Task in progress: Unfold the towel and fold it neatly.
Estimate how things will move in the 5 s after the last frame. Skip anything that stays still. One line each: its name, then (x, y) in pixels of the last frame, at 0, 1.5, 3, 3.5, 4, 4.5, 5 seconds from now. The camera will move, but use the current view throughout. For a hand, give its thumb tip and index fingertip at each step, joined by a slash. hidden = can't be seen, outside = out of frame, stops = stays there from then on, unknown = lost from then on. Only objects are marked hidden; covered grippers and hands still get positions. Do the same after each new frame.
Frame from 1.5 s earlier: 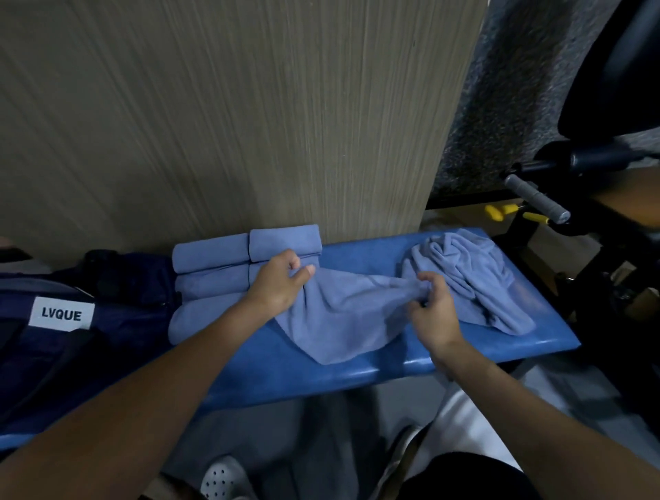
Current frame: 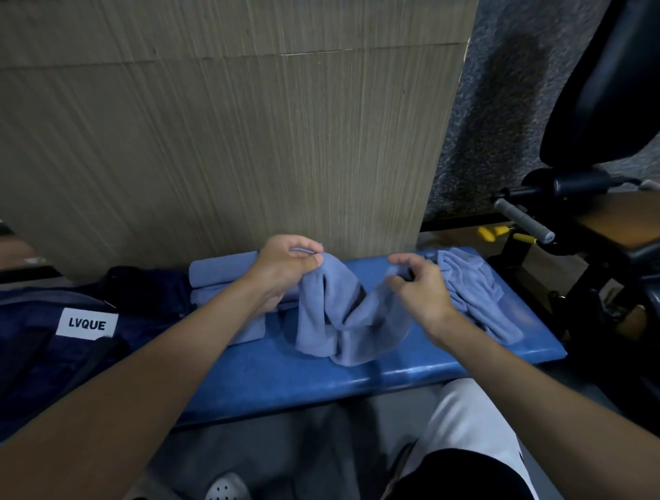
blue Yoga Fitness towel: (351, 314) (350, 305) (355, 344) (350, 308) (367, 278) (366, 271) (356, 222)
left hand: (318, 257)/(322, 253) (283, 232)/(290, 244) (287, 344)/(288, 349) (269, 253)/(269, 264) (266, 240)/(270, 223) (265, 234)/(281, 215) (265, 140)/(270, 145)
right hand: (392, 274)/(388, 257) (415, 272)/(411, 247) (428, 344)/(437, 349) (439, 254)/(438, 261) (473, 219)/(468, 213) (460, 222)/(455, 202) (467, 152)/(463, 153)

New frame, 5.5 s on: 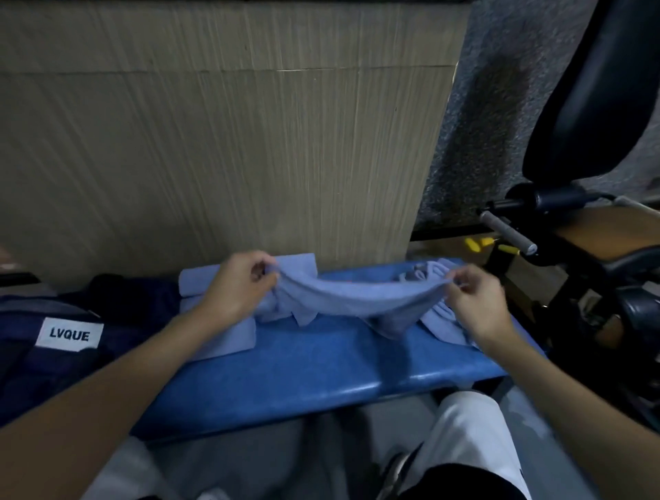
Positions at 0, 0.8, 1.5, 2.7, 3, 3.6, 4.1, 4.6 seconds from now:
blue Yoga Fitness towel: (361, 299) (343, 362) (341, 362) (338, 359) (337, 356) (355, 367) (354, 364) (348, 369)
left hand: (271, 273)/(277, 275) (287, 363)/(286, 370) (302, 349)/(295, 349) (290, 300)/(287, 306) (295, 306)/(294, 310) (320, 324)/(317, 328) (336, 316)/(338, 312) (344, 328)/(347, 321)
right hand: (446, 285)/(444, 287) (429, 371)/(426, 380) (398, 347)/(404, 351) (384, 307)/(385, 311) (387, 307)/(385, 306) (428, 327)/(425, 329) (405, 314)/(397, 304) (349, 331)/(345, 325)

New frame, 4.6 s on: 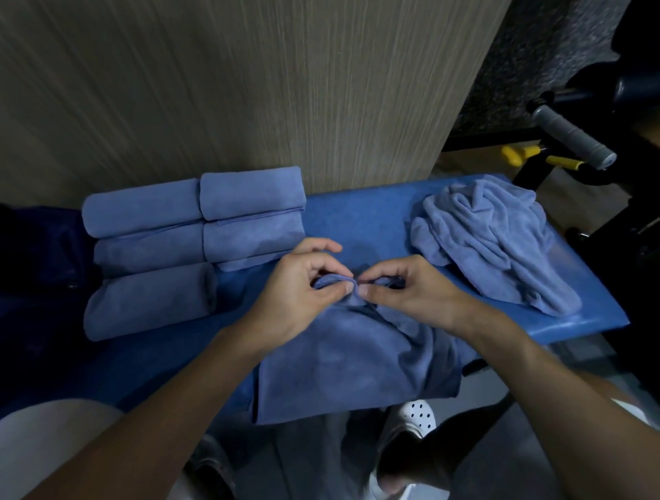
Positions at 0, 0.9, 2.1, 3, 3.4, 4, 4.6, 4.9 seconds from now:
blue Yoga Fitness towel: (356, 350) (351, 352) (359, 344) (371, 317) (359, 295) (384, 303) (382, 312) (378, 310)
left hand: (349, 286)/(354, 278) (327, 288)/(322, 281) (338, 254)/(340, 261) (204, 163)/(206, 173) (155, 115)/(162, 128) (157, 83)/(164, 88) (132, 78)/(140, 89) (111, 63)/(121, 72)
right hand: (357, 292)/(351, 282) (354, 306)/(357, 312) (363, 266)/(369, 255) (541, 221)/(541, 210) (570, 218)/(573, 223) (653, 214)/(638, 232) outside outside

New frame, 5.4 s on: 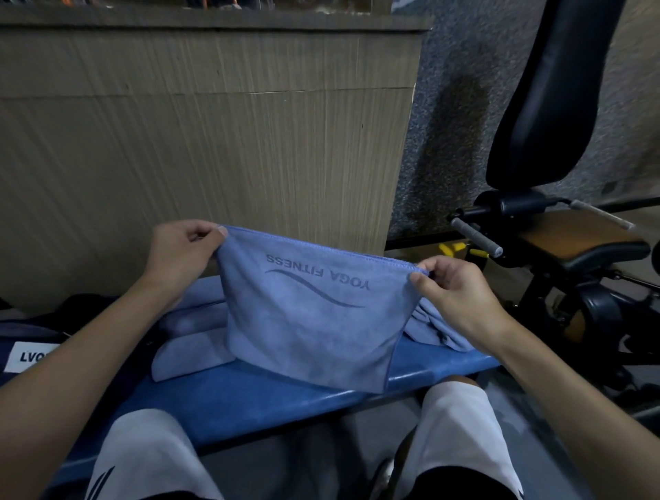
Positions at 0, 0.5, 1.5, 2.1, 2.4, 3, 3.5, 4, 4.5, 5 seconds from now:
blue Yoga Fitness towel: (315, 309) (333, 288) (319, 267) (322, 280) (319, 270) (324, 373) (324, 372) (320, 368) stops
left hand: (223, 229)/(229, 229) (235, 226)/(238, 226) (236, 208)/(237, 206) (233, 224)/(235, 226) (231, 212)/(232, 215) (242, 384)/(243, 385) (242, 353)/(246, 354) (246, 345)/(252, 343) (250, 343)/(253, 341) (306, 373)/(306, 350)
right hand: (410, 272)/(413, 281) (432, 232)/(428, 242) (419, 211)/(414, 213) (410, 219)/(406, 222) (410, 210)/(405, 212) (415, 370)/(412, 375) (394, 332)/(393, 339) (375, 322)/(376, 320) (378, 322)/(377, 322) (329, 365)/(330, 351)

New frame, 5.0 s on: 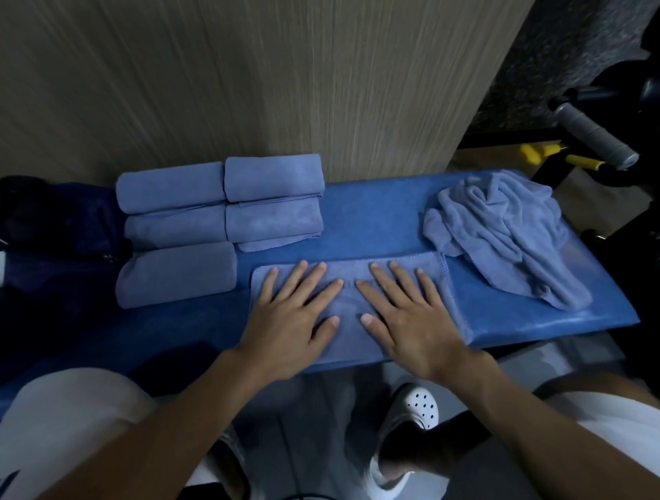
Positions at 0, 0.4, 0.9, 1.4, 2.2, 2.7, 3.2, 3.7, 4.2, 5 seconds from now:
blue Yoga Fitness towel: (353, 309) (360, 310) (366, 311) (358, 312) (350, 311) (343, 306) (339, 309) (337, 313) (336, 315) (332, 317)
left hand: (333, 317)/(333, 283) (331, 319)/(333, 282) (339, 319)/(345, 283) (382, 325)/(389, 281) (406, 253)/(385, 279) (390, 262)/(390, 254) (380, 267)/(377, 232) (365, 269)/(367, 236) (367, 285)/(381, 271) (354, 291)/(357, 285)
right hand: (366, 311)/(366, 286) (407, 293)/(404, 259) (404, 292)/(406, 260) (430, 297)/(460, 289) (427, 291)/(435, 287) (408, 290)/(412, 309) (396, 311)/(414, 295) (375, 342)/(397, 288) (399, 314)/(400, 311) (374, 317)/(404, 279)

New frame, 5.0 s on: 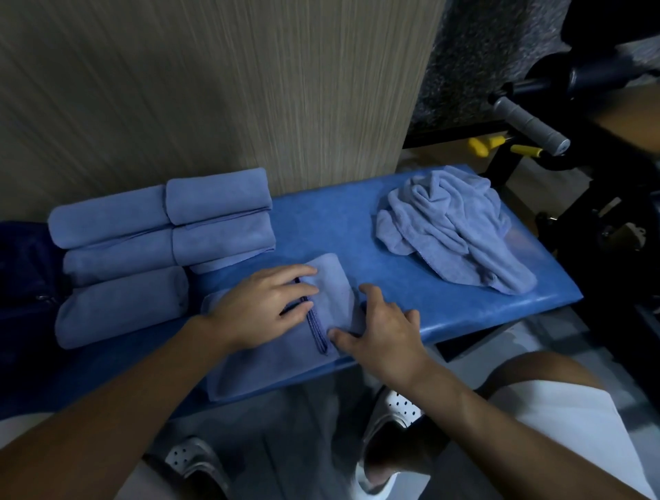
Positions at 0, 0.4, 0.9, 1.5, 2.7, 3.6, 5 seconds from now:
blue Yoga Fitness towel: (289, 330) (316, 328) (322, 310) (317, 319) (312, 306) (261, 279) (232, 278)
left hand: (308, 302)/(313, 294) (293, 282)/(285, 271) (292, 270)/(288, 258) (299, 299)/(295, 297) (303, 316)/(295, 296) (234, 281)/(228, 251) (276, 261)/(271, 233)
right hand: (330, 325)/(359, 283) (341, 290)/(358, 244) (351, 273)/(354, 258) (335, 282)/(356, 288) (327, 285)/(337, 274) (281, 262)/(303, 247) (310, 240)/(318, 232)

